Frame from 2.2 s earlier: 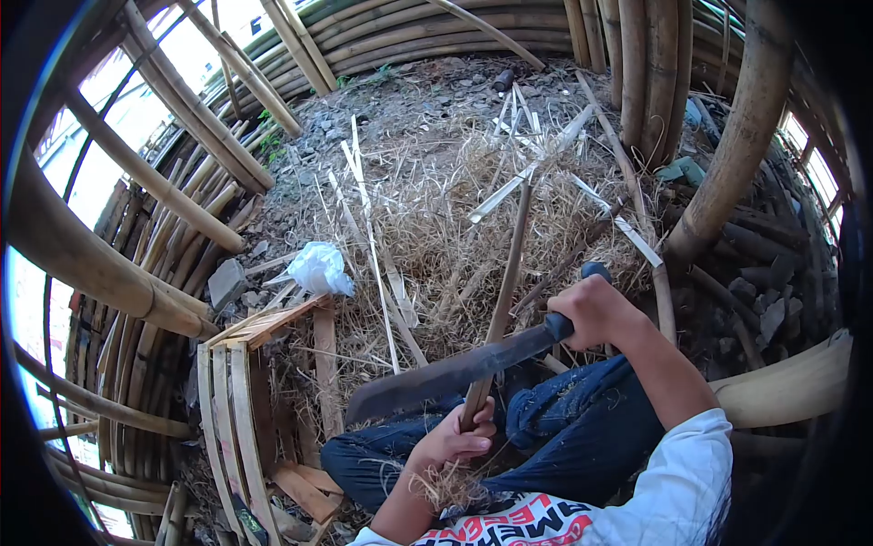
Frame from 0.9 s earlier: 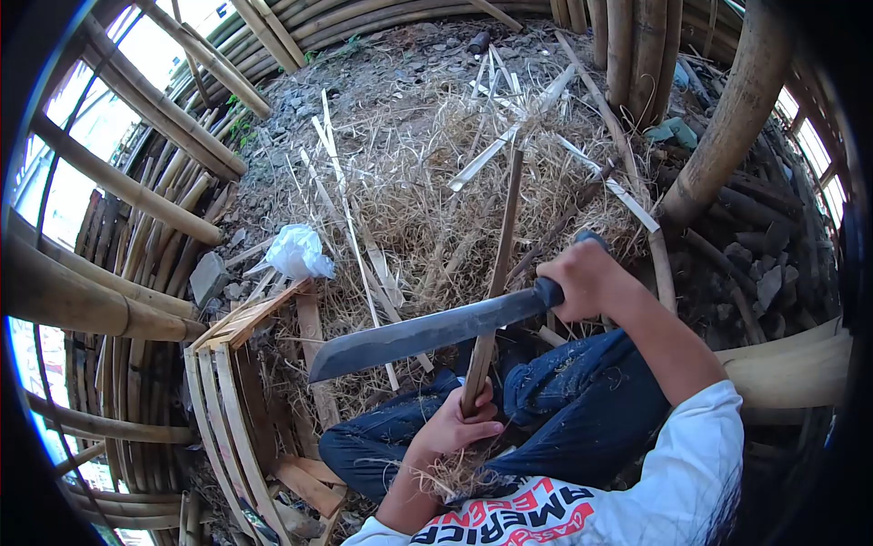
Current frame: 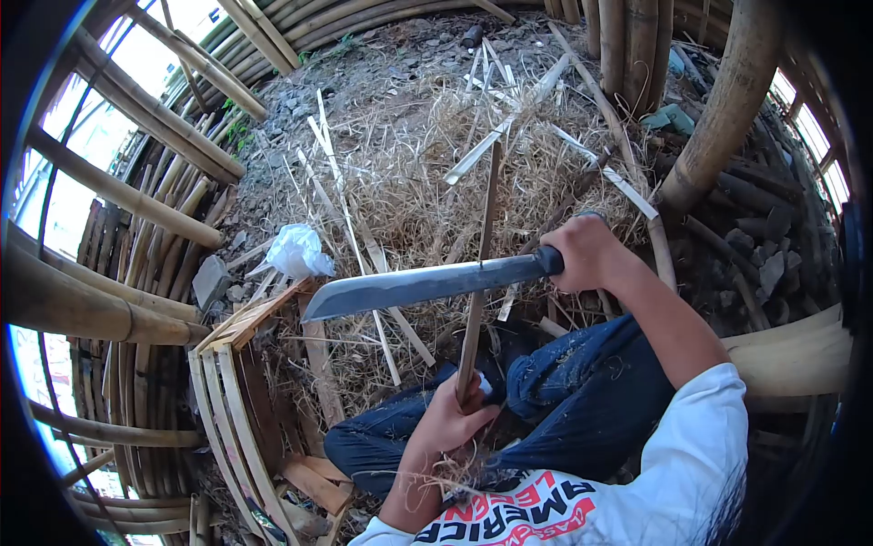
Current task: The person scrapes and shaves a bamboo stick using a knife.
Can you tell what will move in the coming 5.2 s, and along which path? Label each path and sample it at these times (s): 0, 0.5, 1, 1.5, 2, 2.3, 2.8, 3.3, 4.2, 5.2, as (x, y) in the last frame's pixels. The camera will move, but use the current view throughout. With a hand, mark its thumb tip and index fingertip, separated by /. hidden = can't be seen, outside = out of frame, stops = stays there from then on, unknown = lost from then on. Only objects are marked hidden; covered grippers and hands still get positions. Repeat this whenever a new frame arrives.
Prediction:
machete with dark handle: (457, 280) (448, 276) (470, 288) (457, 308) (463, 289) (445, 267) (437, 286) (451, 277) (508, 174) (563, 165)
flat bamboo stick: (482, 273) (470, 278) (482, 267) (486, 278) (494, 280) (495, 277) (486, 277) (497, 280) (501, 297) (486, 261)
left hand: (497, 410)/(472, 398) (493, 412)/(466, 400) (500, 410)/(472, 397) (496, 420)/(474, 407) (500, 427)/(477, 411) (502, 421)/(475, 408) (500, 420)/(471, 409) (508, 422)/(481, 409) (511, 429)/(484, 417) (496, 392)/(473, 385)
right hand: (555, 281)/(548, 262) (549, 291)/(547, 272) (564, 269)/(560, 253) (546, 280)/(548, 263) (555, 258)/(553, 244) (546, 279)/(553, 263) (537, 294)/(539, 276) (551, 285)/(552, 265) (589, 236)/(592, 228) (593, 221)/(604, 218)

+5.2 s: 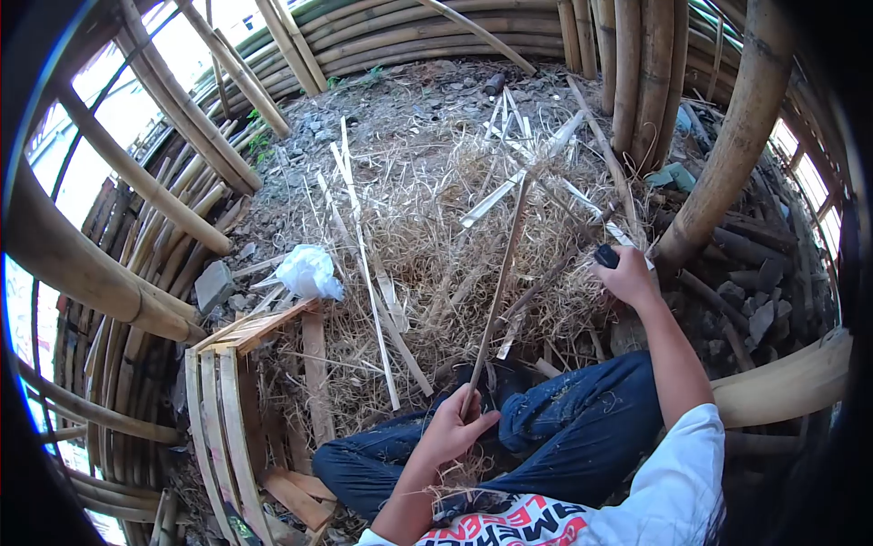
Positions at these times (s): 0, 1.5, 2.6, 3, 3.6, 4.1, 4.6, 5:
machete with dark handle: (573, 218) (491, 252) (456, 315) (473, 298) (498, 287) (487, 300) (482, 315) (481, 310)
flat bamboo stick: (499, 298) (462, 316) (475, 309) (479, 318) (485, 313) (485, 322) (482, 334) (480, 333)
left hand: (498, 416)/(478, 409) (463, 433)/(442, 424) (475, 436)/(457, 424) (481, 439)/(460, 428) (469, 420)/(451, 411) (470, 426)/(452, 415) (465, 432)/(448, 422) (468, 435)/(452, 424)
right hand: (595, 269)/(605, 268) (557, 292)/(545, 319) (527, 340)/(529, 365) (538, 328)/(539, 354) (551, 318)/(542, 346) (544, 322)/(536, 359) (536, 334)/(536, 361) (539, 328)/(529, 366)

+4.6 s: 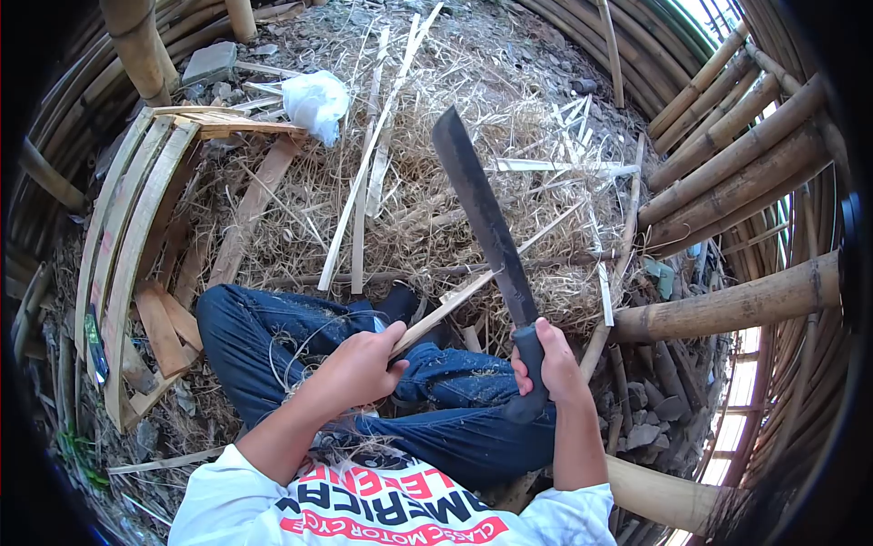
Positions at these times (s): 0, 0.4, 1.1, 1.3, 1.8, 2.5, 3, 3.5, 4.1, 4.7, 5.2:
machete with dark handle: (501, 259) (503, 255) (481, 310) (424, 293) (447, 264) (539, 244) (580, 314) (467, 271) (476, 252) (476, 273) (463, 276)
flat bamboo stick: (488, 277) (489, 275) (501, 263) (504, 272) (497, 264) (496, 261) (503, 254) (516, 270) (500, 262) (508, 270) (502, 276)
left hand: (407, 364)/(395, 344) (409, 370)/(399, 348) (434, 363)/(416, 342) (432, 366)/(416, 345) (427, 355)/(412, 336) (416, 357)/(399, 338) (437, 364)/(420, 346) (438, 355)/(429, 337) (422, 356)/(412, 344) (440, 360)/(431, 348) (441, 390)/(430, 367)
right hand: (543, 313)/(515, 336) (548, 310)/(508, 337) (488, 340)/(501, 320) (495, 343)/(507, 330) (524, 323)/(537, 320) (575, 319)/(585, 321) (561, 320)/(568, 320) (534, 327)/(546, 319) (535, 329)/(545, 324) (546, 325)/(560, 318) (535, 328)/(550, 322)

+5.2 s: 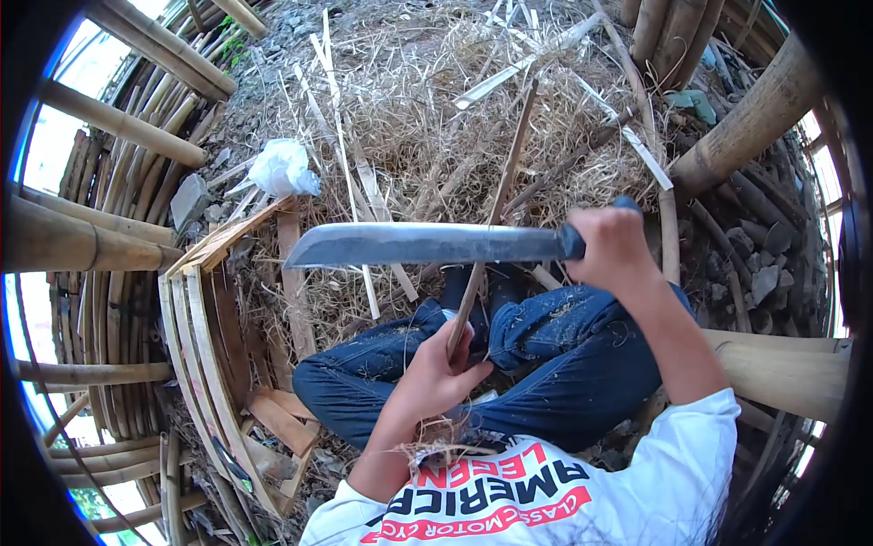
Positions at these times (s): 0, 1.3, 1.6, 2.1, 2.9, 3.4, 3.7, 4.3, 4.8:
machete with dark handle: (461, 243) (498, 154) (498, 136) (501, 150) (528, 130) (464, 267) (481, 219) (471, 218) (467, 187)
flat bamboo stick: (495, 221) (485, 216) (486, 226) (515, 233) (516, 243) (504, 228) (508, 224) (480, 227) (482, 223)
left hand: (492, 369)/(472, 351) (489, 368)/(468, 345) (488, 379)/(460, 359) (502, 389)/(478, 366) (503, 399)/(474, 378) (497, 387)/(471, 364) (501, 385)/(476, 363) (476, 367)/(447, 359) (474, 359)/(449, 349)
right hand: (568, 251)/(578, 236) (595, 222)/(602, 215) (600, 203)/(609, 195) (604, 219)/(614, 215) (616, 208)/(625, 204) (568, 265)/(574, 246) (592, 229)/(600, 219) (579, 239)/(586, 226) (580, 229)/(589, 219)

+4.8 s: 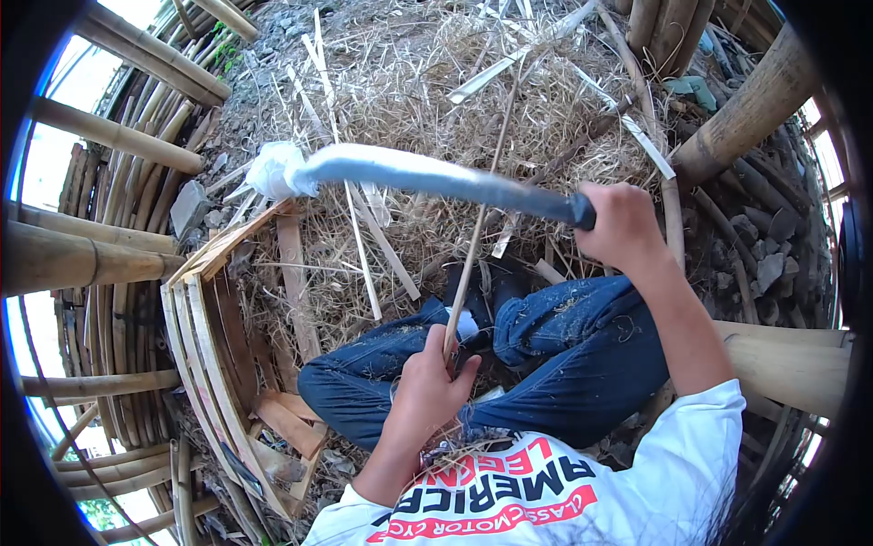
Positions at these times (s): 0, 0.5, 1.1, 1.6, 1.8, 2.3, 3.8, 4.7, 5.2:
machete with dark handle: (464, 184) (480, 174) (463, 223) (496, 114) (465, 160) (517, 98) (460, 283) (469, 242) (491, 160)
flat bamboo stick: (480, 221) (482, 225) (492, 241) (497, 241) (503, 238) (501, 259) (521, 233) (510, 227) (484, 241)
left hand: (477, 360)/(450, 351) (468, 357)/(446, 348) (458, 368)/(442, 358) (458, 370)/(442, 364) (464, 373)/(447, 365) (463, 379)/(447, 374) (503, 375)/(481, 361) (505, 389)/(481, 361) (482, 405)/(458, 378)
right hand: (582, 223)/(590, 213) (579, 232)/(587, 218) (571, 238)/(580, 226) (590, 200)/(595, 192) (580, 219)/(586, 210) (606, 183)/(612, 182) (561, 281)/(567, 256) (575, 247)/(582, 236) (587, 225)/(595, 215)

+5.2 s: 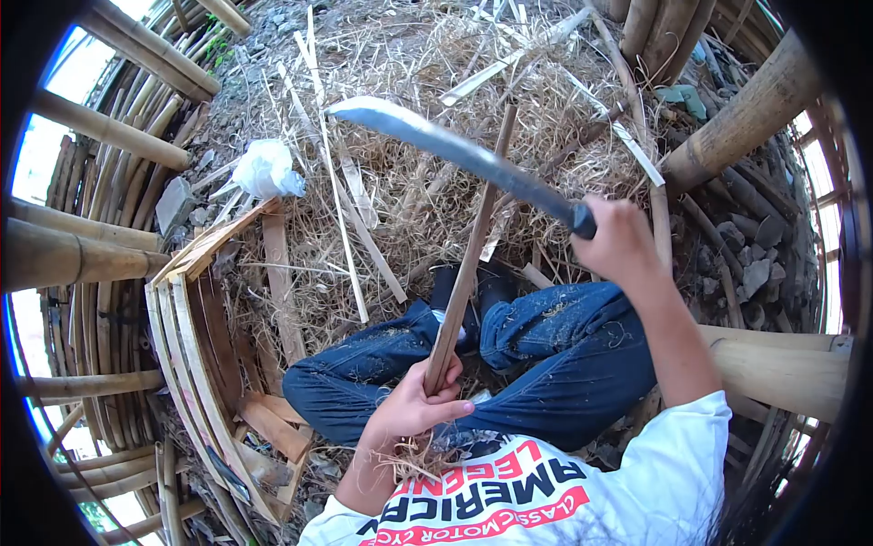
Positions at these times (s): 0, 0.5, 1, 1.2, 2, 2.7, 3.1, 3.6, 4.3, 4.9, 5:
machete with dark handle: (484, 164) (452, 259) (471, 212) (454, 250) (542, 149) (580, 64) (460, 183) (482, 180) (455, 243) (459, 232) (467, 180)
flat bamboo stick: (476, 246) (484, 232) (481, 241) (480, 234) (513, 257) (483, 195) (495, 185) (489, 224) (506, 221) (499, 228) (485, 219)
left hand: (474, 410)/(450, 383) (482, 396)/(457, 367) (479, 396)/(456, 372) (478, 389)/(455, 363) (473, 434)/(455, 411) (459, 332)/(448, 348) (475, 317)/(467, 334) (484, 336)/(454, 338) (477, 347)/(461, 339) (467, 356)/(453, 345) (462, 351)/(446, 340)
right hand: (579, 231)/(588, 221) (555, 258)/(563, 239) (572, 232)/(579, 215) (553, 245)/(557, 223) (610, 193)/(614, 180) (627, 164)/(637, 163) (578, 216)/(580, 198) (575, 224)/(581, 206) (564, 240)/(560, 222) (575, 228)/(570, 211) (577, 214)/(575, 196)

